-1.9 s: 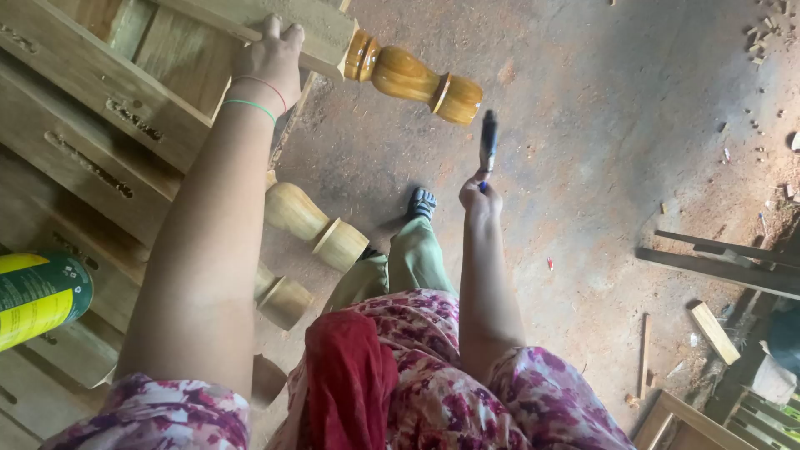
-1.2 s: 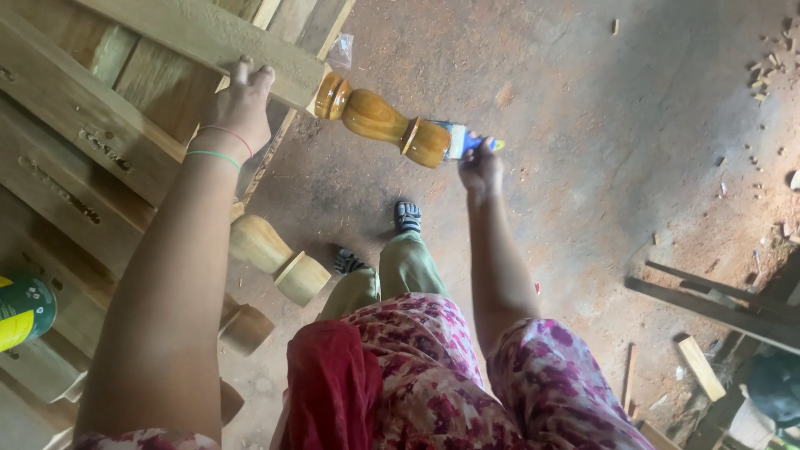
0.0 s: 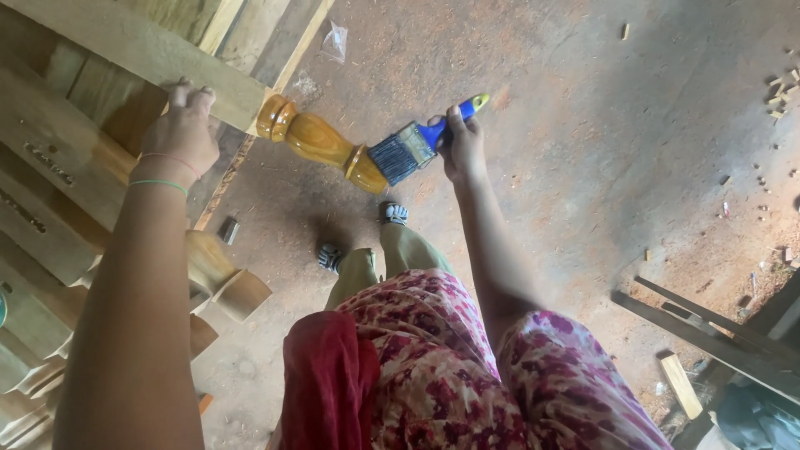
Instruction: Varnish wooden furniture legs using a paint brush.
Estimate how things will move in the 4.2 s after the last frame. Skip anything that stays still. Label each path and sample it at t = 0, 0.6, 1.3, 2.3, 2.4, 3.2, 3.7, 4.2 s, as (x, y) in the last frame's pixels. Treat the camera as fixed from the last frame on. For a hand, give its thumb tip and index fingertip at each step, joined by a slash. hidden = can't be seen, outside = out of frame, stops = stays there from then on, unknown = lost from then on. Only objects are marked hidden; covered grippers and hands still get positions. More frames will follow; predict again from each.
blue-handled paint brush: (428, 138) (410, 115) (407, 100) (378, 142) (373, 161) (400, 99) (506, 95) (546, 160)
turned wooden furniture leg: (94, 194) (94, 194) (94, 194) (94, 194) (94, 194) (94, 194) (187, 190) (210, 163)
left hand: (202, 129)/(206, 93) (194, 148)/(201, 108) (199, 159)/(207, 111) (202, 155)/(206, 114) (204, 159)/(209, 114) (225, 268)/(194, 233) (242, 212)/(241, 211) (323, 198)/(301, 199)
right hand: (458, 106)/(451, 114) (422, 75)/(419, 77) (414, 62)/(428, 63) (372, 121)/(392, 106) (360, 154)/(383, 137) (398, 67)/(412, 63) (550, 78)/(535, 91) (594, 163)/(570, 164)

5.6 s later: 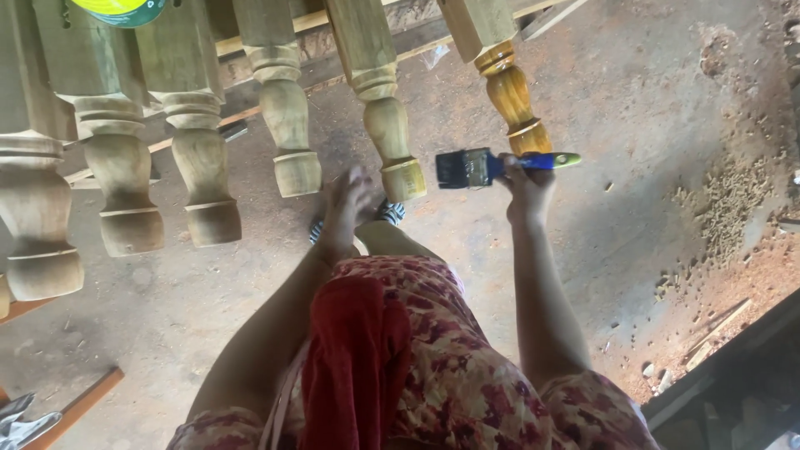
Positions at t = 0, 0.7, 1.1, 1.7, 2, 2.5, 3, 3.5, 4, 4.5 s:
blue-handled paint brush: (498, 166) (440, 125) (426, 145) (421, 84) (455, 78) (360, 128) (446, 77) (468, 88) (464, 96) (427, 139)
turned wooden furniture leg: (364, 44) (364, 37) (373, 31) (373, 29) (372, 30) (377, 34) (380, 36) (382, 30) stops
left hand: (359, 166)/(351, 157) (329, 53)/(346, 43) (336, 39)/(355, 29) (348, 40)/(364, 26) (342, 34)/(367, 32) (342, 38)/(365, 32) (353, 30)/(368, 32) (343, 38)/(377, 27) (340, 43)/(374, 33) (346, 37)/(411, 13)
right hand: (510, 154)/(526, 154) (436, 126)/(460, 122) (424, 148)/(440, 145) (408, 71)/(421, 74) (457, 68)/(467, 75) (348, 141)/(352, 147) (455, 69)/(463, 72) (485, 76)/(493, 76) (471, 92)/(479, 102) (417, 142)/(438, 144)

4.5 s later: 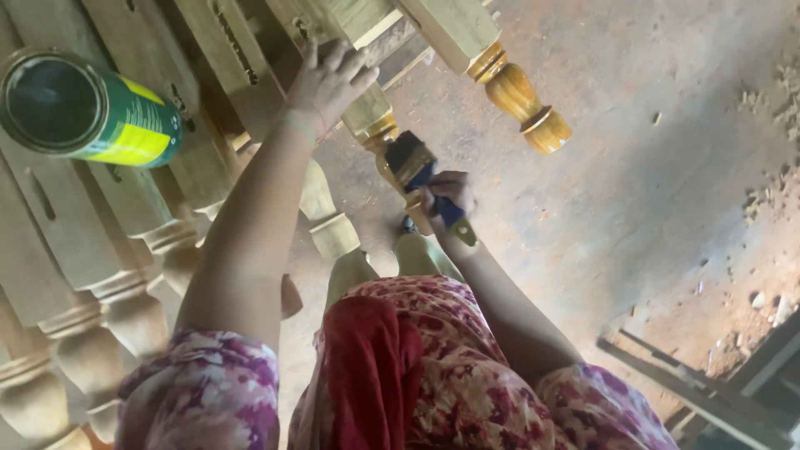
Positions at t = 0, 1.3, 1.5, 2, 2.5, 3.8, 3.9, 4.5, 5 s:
blue-handled paint brush: (428, 185) (374, 169) (396, 173) (385, 184) (379, 186) (437, 169) (433, 164) (430, 147) (453, 152)
turned wooden furniture leg: (352, 90) (366, 83) (368, 88) (365, 90) (370, 87) (361, 92) stops
left hand: (328, 110)/(376, 65) (325, 81)/(381, 56) (333, 74)/(384, 60) (343, 73)/(379, 57) (360, 69)/(384, 49) (324, 84)/(370, 72) (325, 84)/(368, 74) (324, 90)/(365, 77) (342, 88)/(369, 76)
right hand: (420, 190)/(439, 187) (364, 187)/(364, 182) (385, 187)/(388, 191) (376, 199)/(379, 200) (367, 208)/(368, 201) (455, 159)/(449, 166) (447, 153)/(440, 161) (442, 139)/(438, 143) (476, 150)/(467, 147)

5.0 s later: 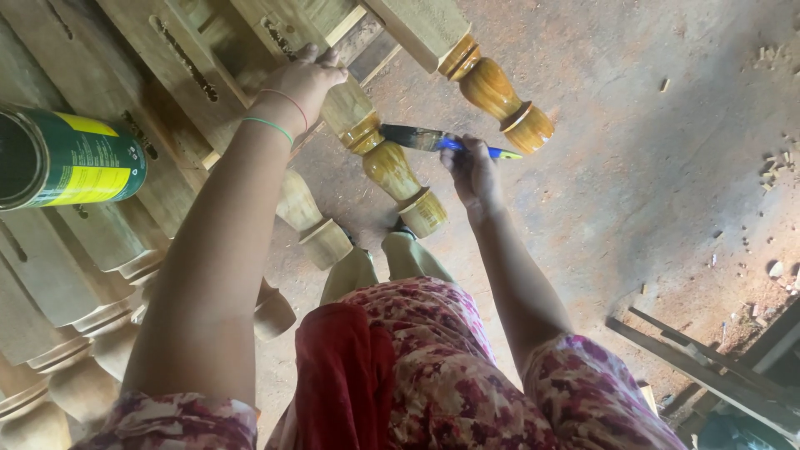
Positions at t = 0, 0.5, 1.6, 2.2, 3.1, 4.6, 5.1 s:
blue-handled paint brush: (445, 144) (444, 130) (423, 128) (371, 179) (412, 110) (425, 114) (376, 173)
turned wooden furniture leg: (338, 96) (335, 97) (340, 78) (352, 86) (355, 67) stops
left hand: (318, 91)/(345, 75) (315, 94)/(347, 75) (320, 77)/(358, 59) (330, 74)/(357, 53) (327, 59)/(361, 46) (335, 61)/(367, 44) (341, 60)/(366, 45)
right hand: (469, 139)/(459, 138) (465, 118)/(468, 119) (414, 129)/(430, 119) (364, 195)/(368, 190) (416, 147)/(414, 151) (424, 152)/(419, 155) (384, 171)/(379, 170)

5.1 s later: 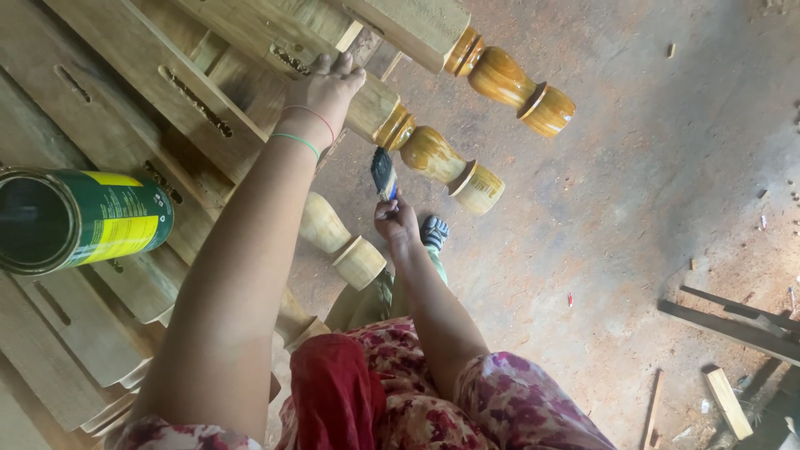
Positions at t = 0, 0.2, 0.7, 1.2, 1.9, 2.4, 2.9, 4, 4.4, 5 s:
blue-handled paint brush: (390, 191) (399, 174) (388, 183) (385, 198) (429, 135) (401, 193) (436, 260) (437, 261) (426, 237) (492, 157)
turned wooden furniture leg: (359, 99) (358, 100) (354, 104) (364, 104) (363, 112) (359, 113) (359, 115) (353, 125) (358, 126) (367, 125)
left hand: (340, 96)/(361, 77) (338, 99)/(360, 76) (326, 100)/(355, 78) (353, 94)/(369, 78) (332, 125)/(364, 85) (323, 112)/(358, 88) (326, 118)/(361, 87) (349, 109)/(344, 86) (325, 129)/(355, 104) (334, 128)/(367, 97)
right hand: (398, 188)/(393, 188) (410, 175)/(406, 173) (394, 192)/(389, 184) (390, 203)/(384, 198) (434, 165)/(434, 169) (403, 197)/(402, 193) (452, 257)/(450, 261) (419, 267)/(430, 264) (414, 255)/(417, 258) (482, 152)/(501, 143)

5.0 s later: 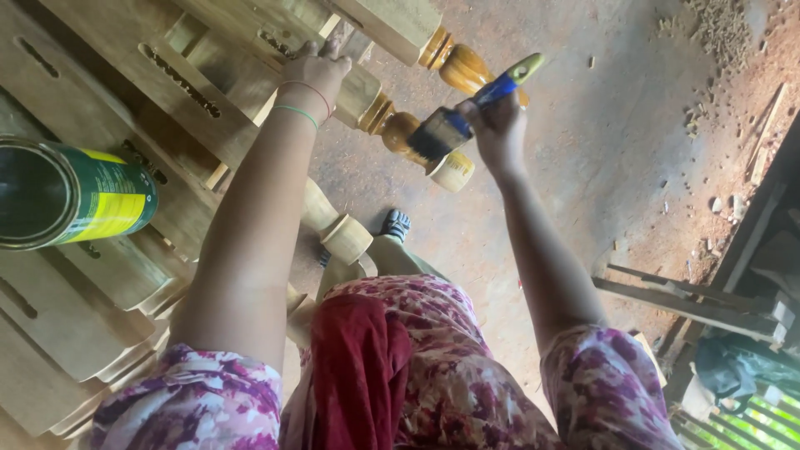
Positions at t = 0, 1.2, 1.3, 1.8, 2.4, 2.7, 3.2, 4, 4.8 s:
blue-handled paint brush: (472, 109) (475, 123) (481, 110) (460, 93) (434, 111) (432, 105) (420, 112) (420, 125) (438, 129)
turned wooden furniture leg: (346, 87) (330, 103) (331, 105) (332, 102) (325, 112) (326, 108) (325, 109) (324, 114) (327, 107)
left hand: (313, 89)/(345, 60) (304, 108)/(337, 76) (311, 104)/(337, 80) (304, 114)/(327, 94) (293, 119)/(317, 106) (296, 123)/(319, 105) (318, 105)/(312, 108) (314, 110)/(311, 108) (312, 104)/(311, 107)
right hand: (464, 103)/(480, 95) (478, 108)/(495, 100) (485, 90)/(505, 88) (464, 67)/(481, 68) (442, 86)/(456, 80) (435, 82)/(448, 75) (413, 91)/(433, 85) (407, 112)/(419, 114) (445, 114)/(459, 110)

